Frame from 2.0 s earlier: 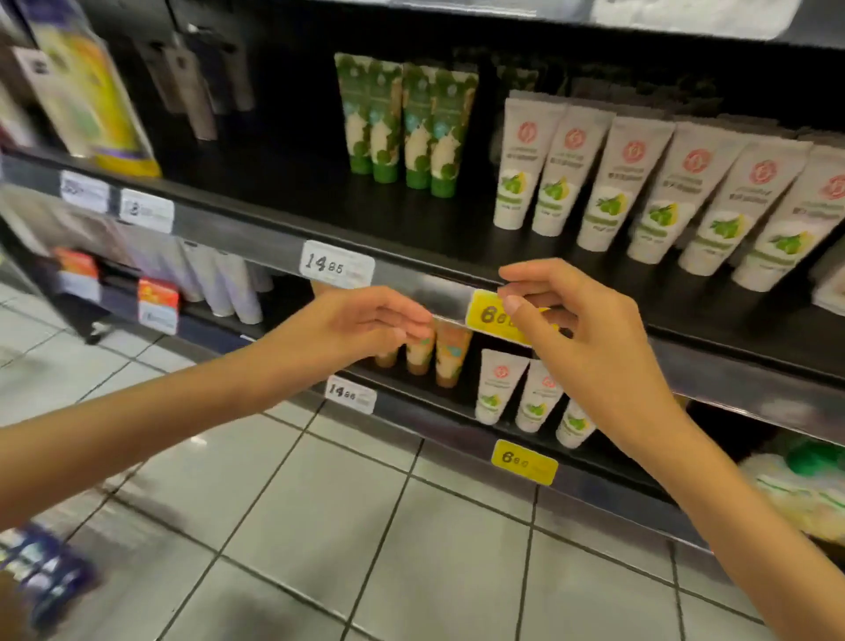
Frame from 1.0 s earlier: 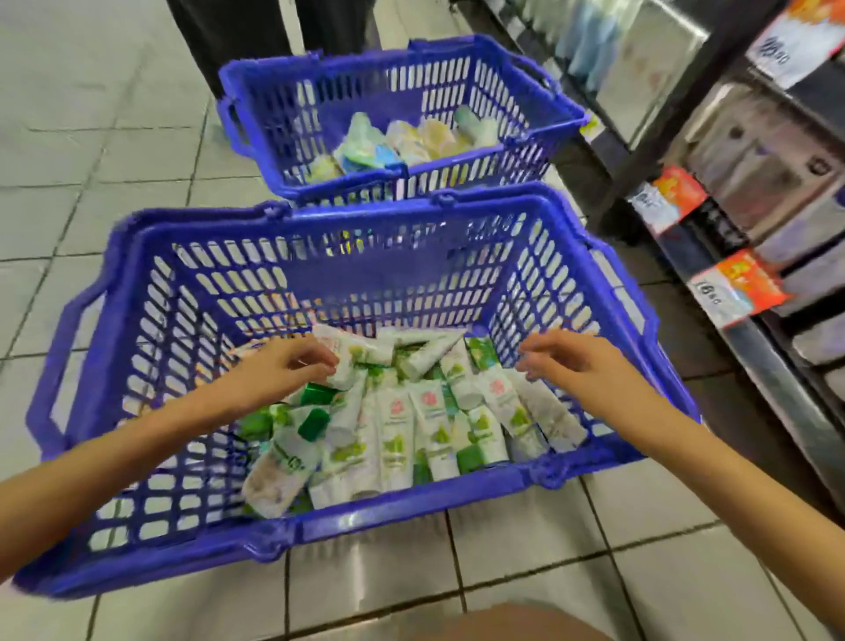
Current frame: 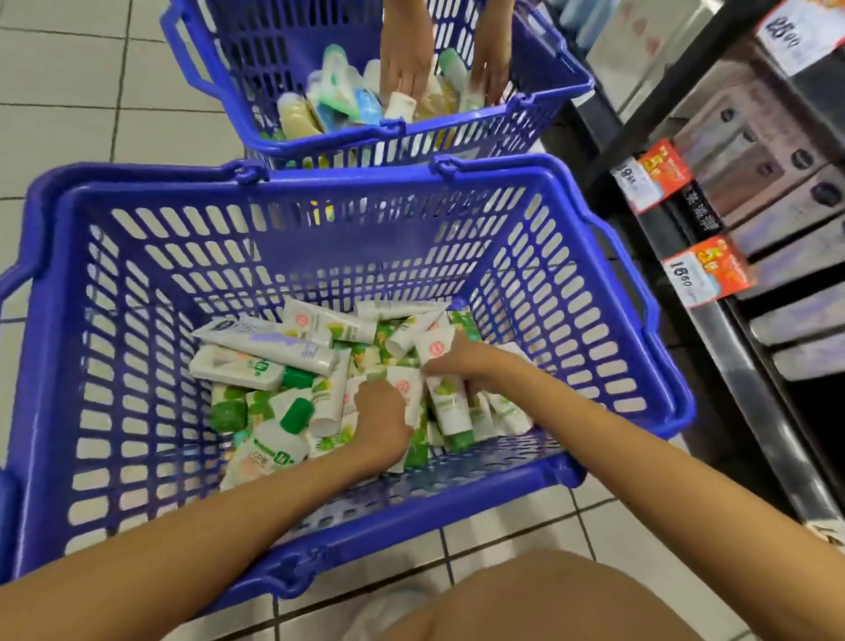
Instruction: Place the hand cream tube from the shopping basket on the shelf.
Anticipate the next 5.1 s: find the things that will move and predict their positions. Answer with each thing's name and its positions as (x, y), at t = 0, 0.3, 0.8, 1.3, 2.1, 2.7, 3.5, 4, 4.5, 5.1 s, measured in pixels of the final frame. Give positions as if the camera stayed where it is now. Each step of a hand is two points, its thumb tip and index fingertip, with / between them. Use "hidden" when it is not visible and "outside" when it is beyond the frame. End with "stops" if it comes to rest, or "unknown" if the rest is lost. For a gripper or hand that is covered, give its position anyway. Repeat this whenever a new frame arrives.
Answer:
white hand cream tube with red logo: (404, 400) (426, 405) outside outside outside outside outside outside stops
white hand cream tube with red logo: (444, 379) (502, 349) outside outside outside outside outside outside stops
left hand: (407, 415)/(385, 389) (438, 416)/(417, 384) outside outside outside outside outside outside (356, 332)/(364, 325) (462, 337)/(441, 331)
right hand: (417, 370)/(439, 350) (480, 313)/(470, 333) outside outside outside outside outside outside (614, 354)/(605, 338) (541, 338)/(536, 357)

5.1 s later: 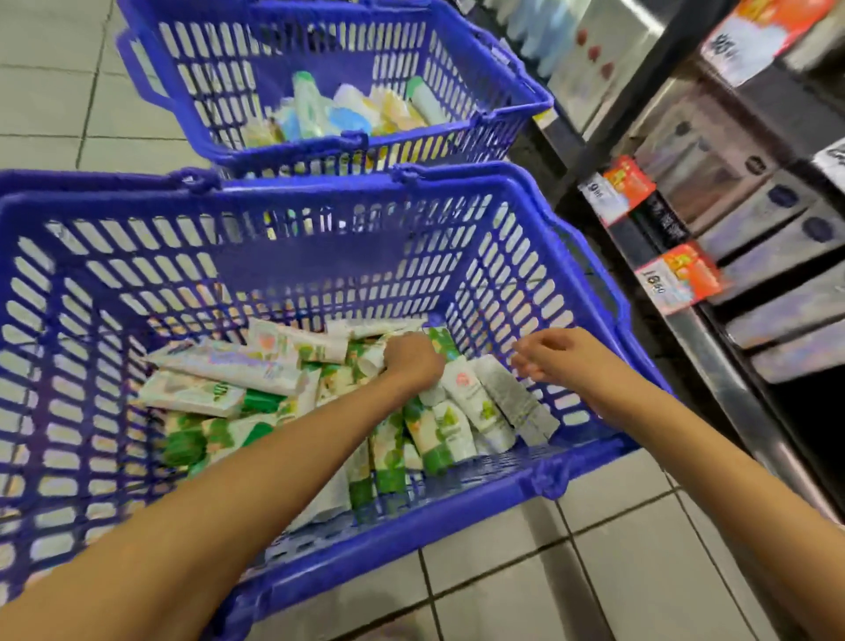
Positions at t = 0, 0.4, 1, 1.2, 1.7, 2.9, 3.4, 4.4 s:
white hand cream tube with red logo: (429, 387) (416, 367) (363, 323) (350, 329) (384, 297) hidden hidden hidden
white hand cream tube with red logo: (473, 400) (473, 400) (468, 402) (457, 397) (475, 343) hidden outside hidden
left hand: (439, 352)/(418, 347) (438, 364)/(410, 338) (399, 344)/(393, 325) (388, 348)/(378, 331) (402, 331)/(415, 311) unknown
right hand: (516, 346)/(512, 366) (480, 366)/(507, 379) (460, 403)/(457, 367) (448, 402)/(443, 364) (453, 326)/(449, 317) unknown

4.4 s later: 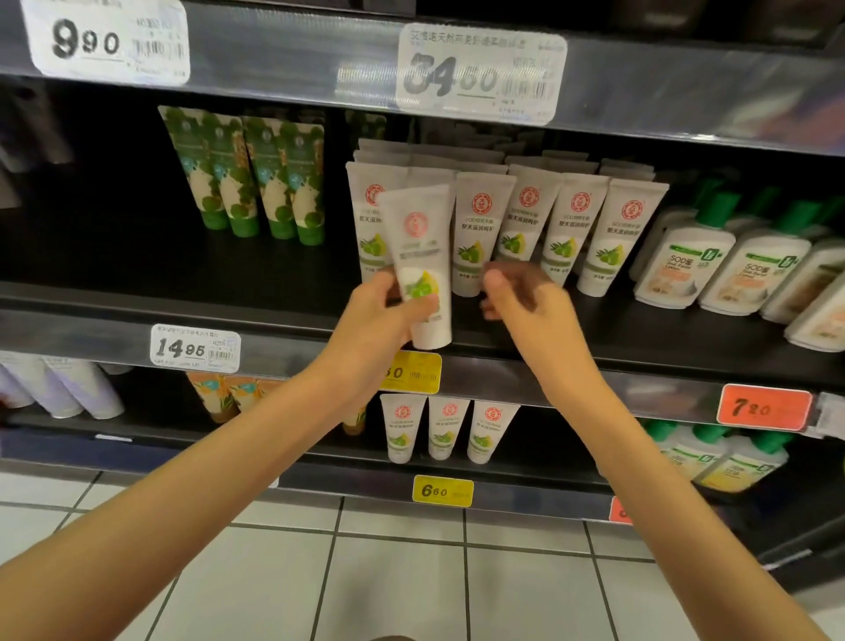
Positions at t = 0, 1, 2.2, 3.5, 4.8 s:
white hand cream tube with red logo: (420, 264) (529, 238) hidden hidden (527, 238)
white hand cream tube with red logo: outside outside outside outside (614, 257)
white hand cream tube with red logo: hidden hidden hidden outside (357, 397)
left hand: (437, 295)/(436, 265) (431, 302)/(449, 279) unknown
right hand: (478, 278)/(479, 266) (513, 282)/(527, 264) outside outside (583, 294)/(586, 273)

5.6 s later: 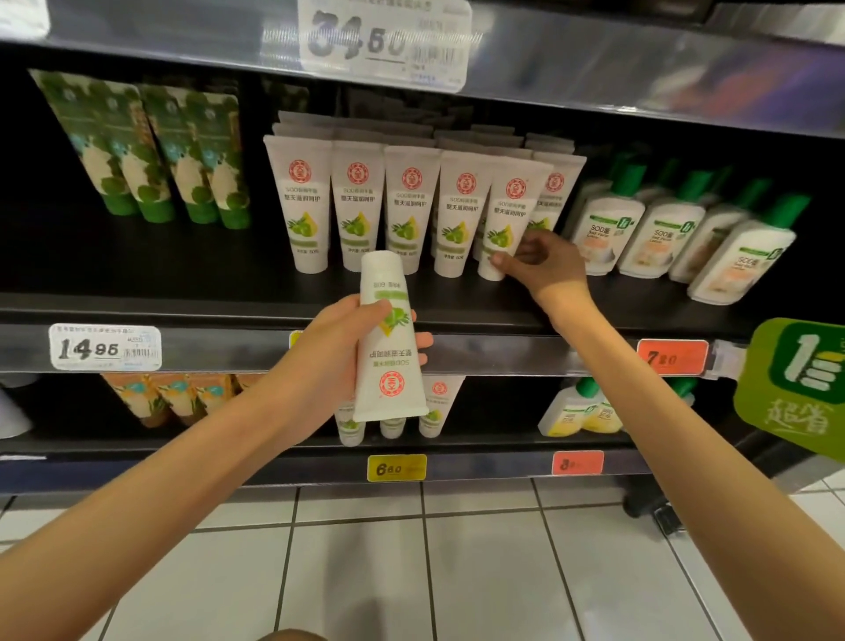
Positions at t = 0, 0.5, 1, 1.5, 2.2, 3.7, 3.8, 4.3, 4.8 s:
white hand cream tube with red logo: (388, 337) (427, 343) (462, 294) (576, 232) (555, 222) hidden hidden hidden hidden
left hand: (396, 300)/(407, 287) (445, 309)/(448, 309) (447, 287)/(442, 278) (432, 273)/(449, 267) (421, 281)/(442, 269) unknown
right hand: (490, 254)/(506, 239) (503, 253)/(482, 264) (503, 322)/(501, 311) (550, 269)/(564, 250) (542, 259)/(554, 246) unknown

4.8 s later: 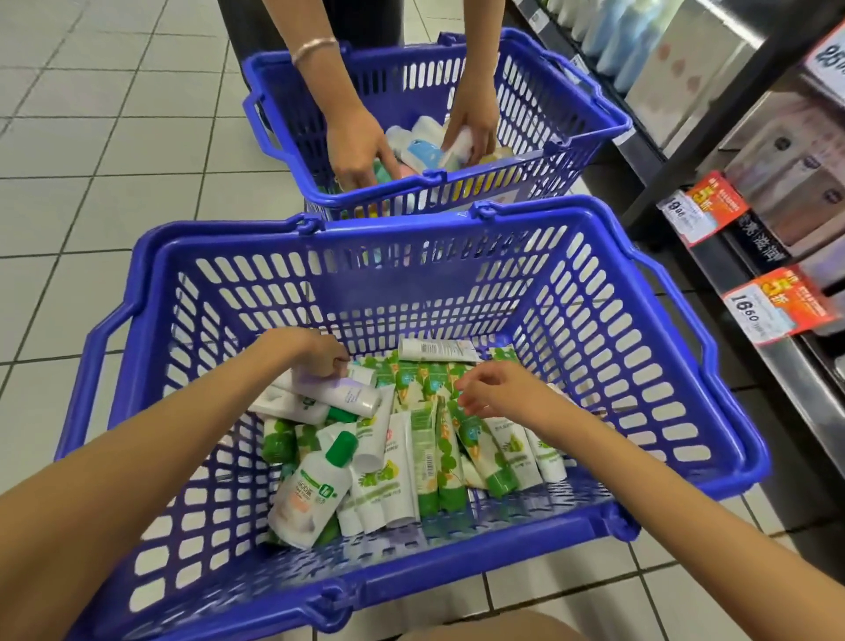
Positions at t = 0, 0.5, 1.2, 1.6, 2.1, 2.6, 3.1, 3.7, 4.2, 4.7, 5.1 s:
white hand cream tube with red logo: (346, 370) (335, 371) (373, 307) (717, 335) hidden hidden hidden hidden hidden hidden hidden
white hand cream tube with red logo: (375, 428) (375, 428) (433, 359) outside hidden hidden hidden hidden hidden hidden hidden
left hand: (332, 368)/(342, 364) (329, 376)/(339, 370) (396, 284)/(407, 290) (713, 319)/(736, 322) unknown
right hand: (463, 384)/(453, 388) (383, 431)/(390, 439) (409, 362)/(415, 363) (844, 404)/(781, 383) unknown

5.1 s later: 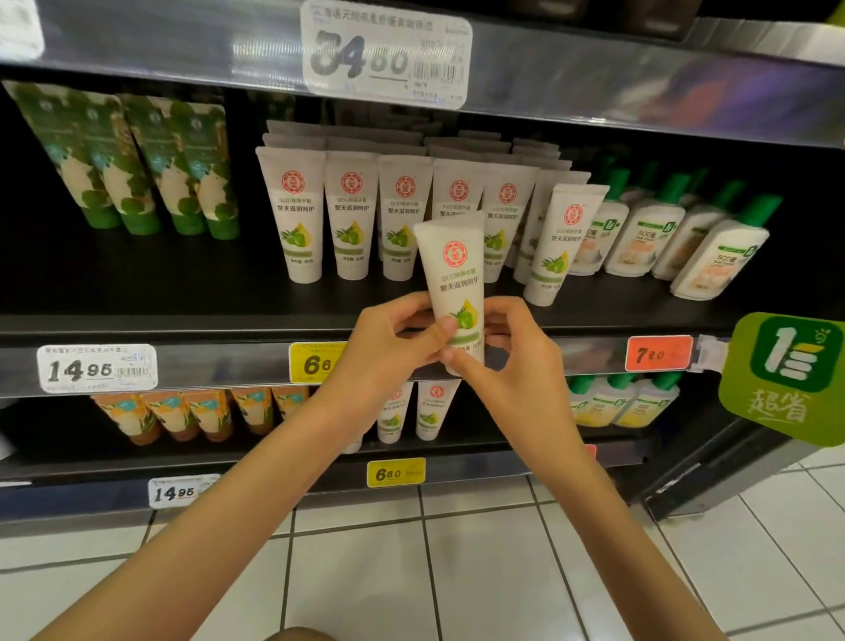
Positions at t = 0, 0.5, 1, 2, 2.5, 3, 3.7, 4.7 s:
white hand cream tube with red logo: (457, 288) (510, 241) (508, 239) (396, 320) hidden hidden hidden hidden
left hand: (454, 317)/(465, 292) (383, 362)/(398, 333) (366, 370)/(378, 341) outside unknown
right hand: (436, 347)/(463, 301) (484, 279)/(508, 256) (483, 284)/(513, 270) (53, 471)/(47, 445) unknown

